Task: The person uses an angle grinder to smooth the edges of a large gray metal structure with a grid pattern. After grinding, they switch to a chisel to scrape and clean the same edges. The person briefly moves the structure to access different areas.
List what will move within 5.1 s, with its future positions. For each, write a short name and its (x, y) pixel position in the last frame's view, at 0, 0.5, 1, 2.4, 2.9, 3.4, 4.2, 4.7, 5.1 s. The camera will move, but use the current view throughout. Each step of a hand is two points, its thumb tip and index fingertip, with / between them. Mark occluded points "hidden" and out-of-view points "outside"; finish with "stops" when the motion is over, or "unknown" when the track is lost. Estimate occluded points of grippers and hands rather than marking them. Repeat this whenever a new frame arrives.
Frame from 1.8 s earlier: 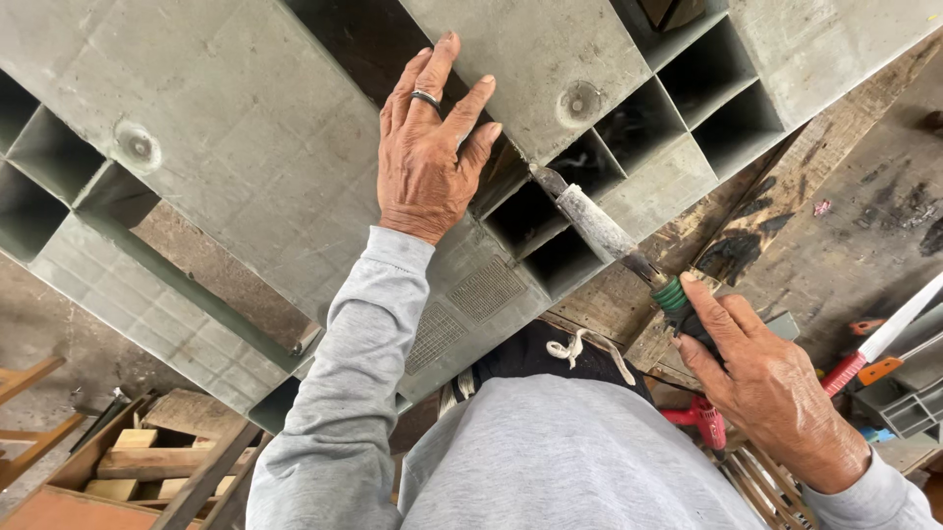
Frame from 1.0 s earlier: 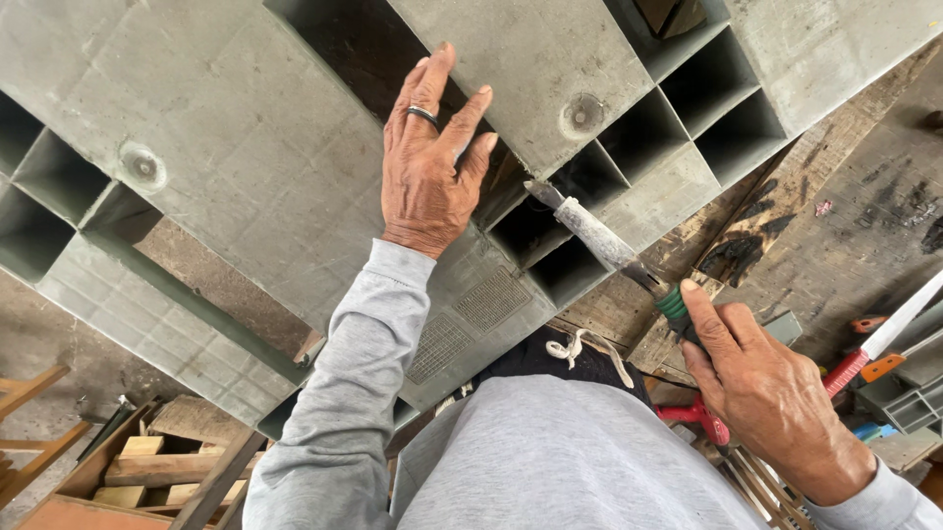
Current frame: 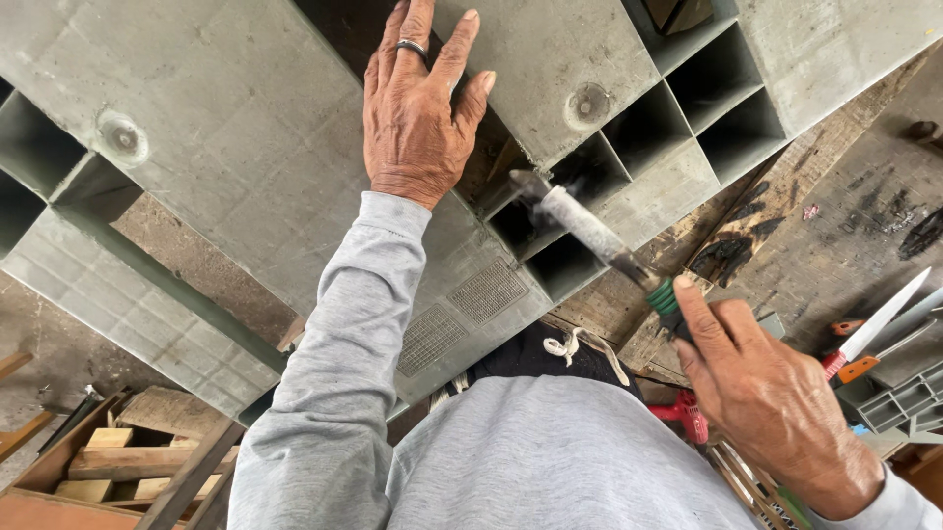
soldering iron with green and black handle: (631, 266) (648, 278) (650, 275) (671, 315) (702, 307) (663, 236) (667, 219) (658, 215) (692, 226)
left hand: (490, 74)/(470, 20) (487, 74)/(467, 19) (487, 74)/(467, 19) (497, 77)/(481, 17) (486, 72)/(473, 23) (479, 74)/(464, 22) (477, 64)/(467, 9) (478, 57)/outside (481, 58)/outside
right hand: (671, 355)/(679, 271) (678, 365)/(694, 289) (697, 367)/(708, 295) (764, 341)/(698, 357) (758, 386)/(735, 338) (705, 311)/(707, 238) (713, 294)/(718, 223) (712, 300)/(708, 222) (768, 303)/(750, 221)

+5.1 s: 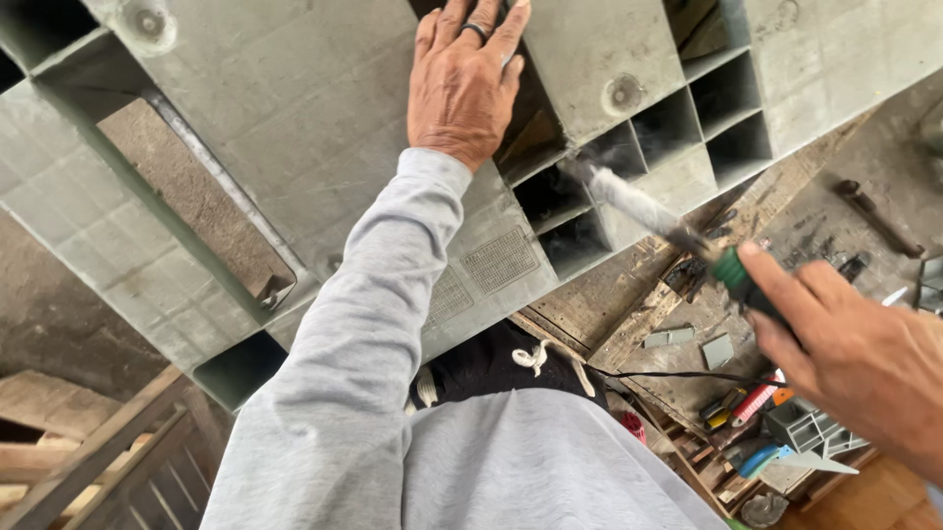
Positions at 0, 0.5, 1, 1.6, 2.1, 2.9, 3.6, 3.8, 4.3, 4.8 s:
soldering iron with green and black handle: (693, 243) (679, 210) (702, 222) (667, 249) (670, 262) (647, 301) (677, 292) (683, 277) (687, 250) (697, 250)
left hand: (518, 55)/outside (518, 51)/outside (516, 51)/outside (497, 60)/(505, 1) (490, 67)/(498, 4) (498, 83)/(497, 15) (500, 72)/(497, 11) stops
right hand: (755, 319)/(747, 243) (784, 290)/(729, 227) (764, 296)/(746, 219) (703, 324)/(707, 249) (717, 323)/(707, 261) (735, 337)/(701, 379) (784, 321)/(741, 325) (788, 292)/(755, 307) (786, 252)/(745, 277) (805, 252)/(753, 282)

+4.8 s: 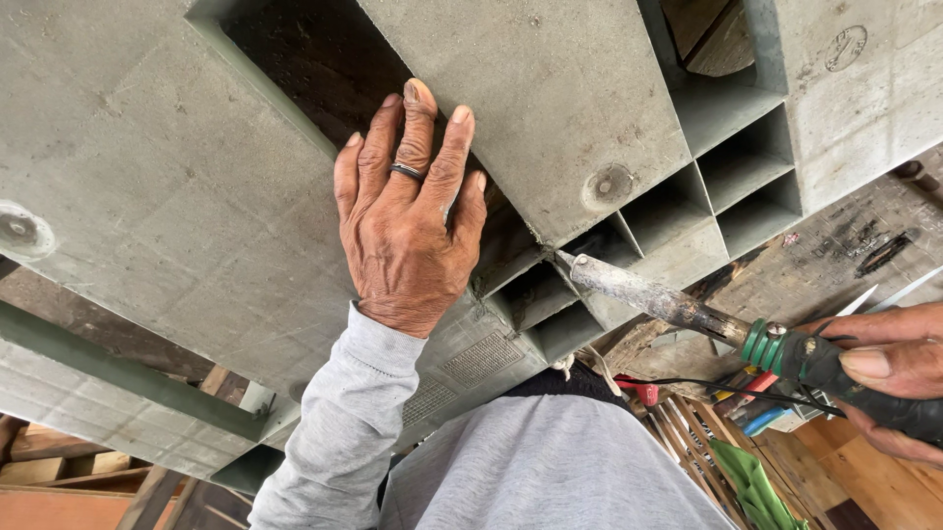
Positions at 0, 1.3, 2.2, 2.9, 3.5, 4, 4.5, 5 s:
soldering iron with green and black handle: (722, 325) (696, 304) (703, 333) (675, 338) (670, 331) (676, 306) (688, 369) (613, 380)
small gray plastic piece: (448, 215) (440, 136) (414, 153) (393, 170) (405, 190) (416, 194) (428, 188) (431, 183)
left hand: (476, 174)/(466, 113) (467, 126)/(463, 62) (442, 140)/(444, 77) (425, 147)/(433, 85) (445, 169)/(434, 96) (457, 168)/(439, 96) (465, 168)/(448, 95) (468, 173)/(450, 97)
right hand: (849, 366)/(783, 368) (741, 381)/(748, 302) (751, 411)/(747, 326) (734, 414)/(709, 332) (734, 385)/(692, 337) (770, 319)/(731, 337) (800, 453)/(745, 398) (703, 446)/(630, 435)

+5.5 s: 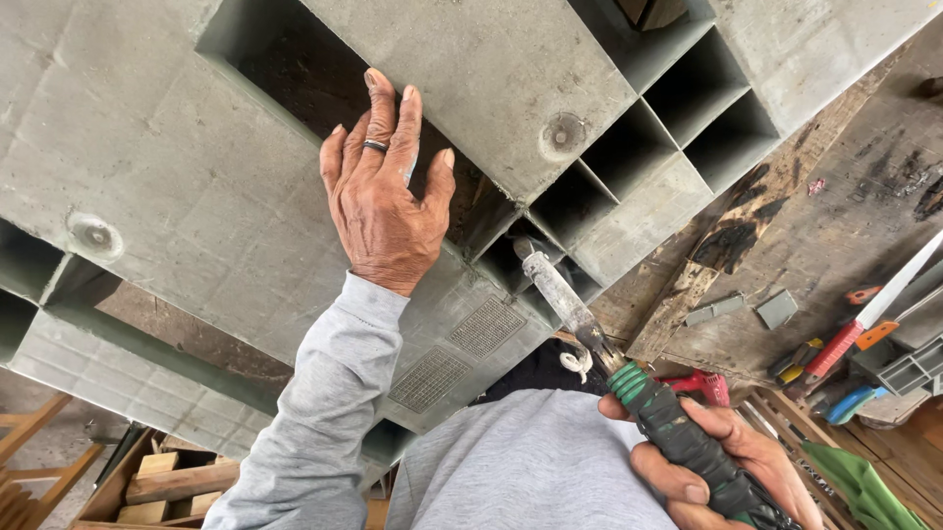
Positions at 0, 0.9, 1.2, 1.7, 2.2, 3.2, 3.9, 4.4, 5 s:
soldering iron with green and black handle: (604, 353) (603, 372) (656, 372) (605, 351) (770, 380) (716, 385) (607, 274) (500, 278) (612, 294)
small gray plastic piece: (411, 166) (419, 170) (388, 182) (392, 186) (396, 189) (395, 188) (382, 171) (394, 153) hidden
left hand: (445, 158)/(411, 92) (437, 151)/(414, 97) (414, 147)/(388, 107) (415, 151)/(387, 111) (421, 149)/(395, 107) (420, 146)/(403, 110) (399, 129)/(367, 95) (397, 118)/(367, 76) (338, 220)/(312, 186)
right hand: (693, 409)/(610, 409) (696, 415)/(626, 430) (722, 406)/(665, 429) (681, 379)/(637, 421) (804, 451)/(759, 444) (798, 455)/(772, 397) (724, 354)/(661, 267) (557, 346)/(554, 257) (711, 391)/(662, 284)

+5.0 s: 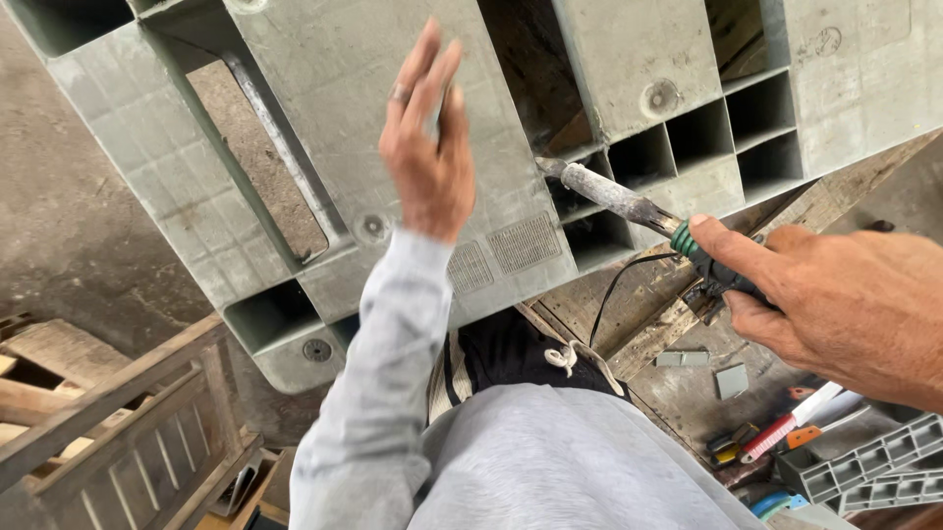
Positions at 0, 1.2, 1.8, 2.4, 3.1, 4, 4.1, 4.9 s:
soldering iron with green and black handle: (660, 222) (632, 269) (638, 254) (640, 258) (645, 255) (624, 260) (625, 251) (623, 225)
left hand: (455, 92)/(455, 49) (495, 269)/(481, 232) (496, 272)/(487, 228) (498, 273)/(492, 228) unknown
right hand: (728, 306)/(700, 225) (704, 305)/(668, 277) (714, 277)/(683, 263) (741, 283)/(704, 278) (741, 287)/(701, 270) (668, 329)/(655, 255) (664, 322)/(654, 247) (661, 305)/(659, 239)

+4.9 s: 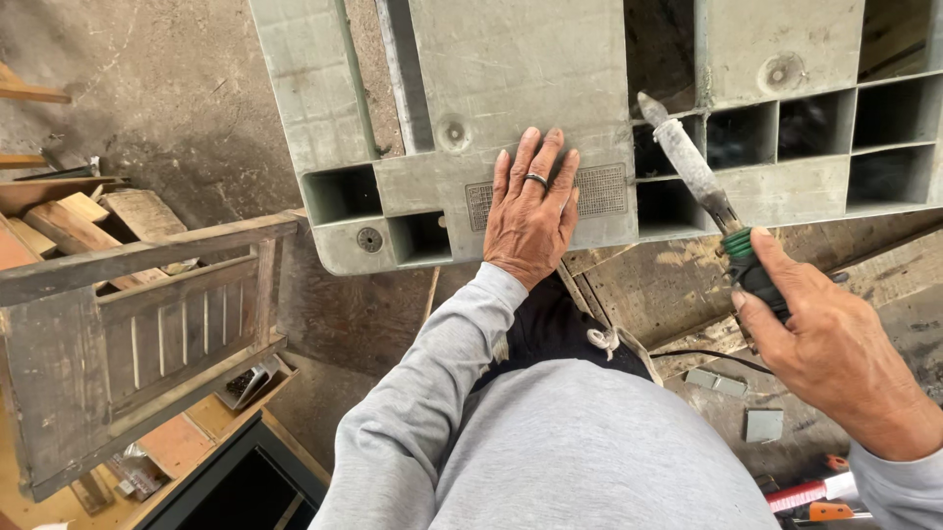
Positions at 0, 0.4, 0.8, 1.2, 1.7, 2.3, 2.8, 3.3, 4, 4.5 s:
soldering iron with green and black handle: (725, 215) (759, 239) (750, 294) (698, 340) (688, 294) (714, 284) (746, 271) (723, 337) (742, 311) (715, 283)
small gray plastic piece: hidden hidden hidden hidden (377, 88) (532, 263) (555, 264) (550, 236) (542, 183) (539, 176)
left hand: (572, 195)/(575, 156) (488, 140)/(494, 134) (358, 130)/(364, 132) (364, 125)/(356, 125) (413, 106)/(390, 125) (553, 275)/(545, 294) (579, 280)/(577, 288) (727, 339)/(714, 355) (573, 220)/(558, 172) (562, 204)/(561, 164)
right hand: (739, 310)/(760, 241) (763, 334)/(798, 263) (751, 393)/(777, 332) (697, 425)/(726, 363) (683, 379)/(717, 307) (713, 368)/(744, 305) (728, 360)/(771, 291) (719, 447)/(743, 374) (722, 399)/(765, 343) (688, 366)/(731, 311)

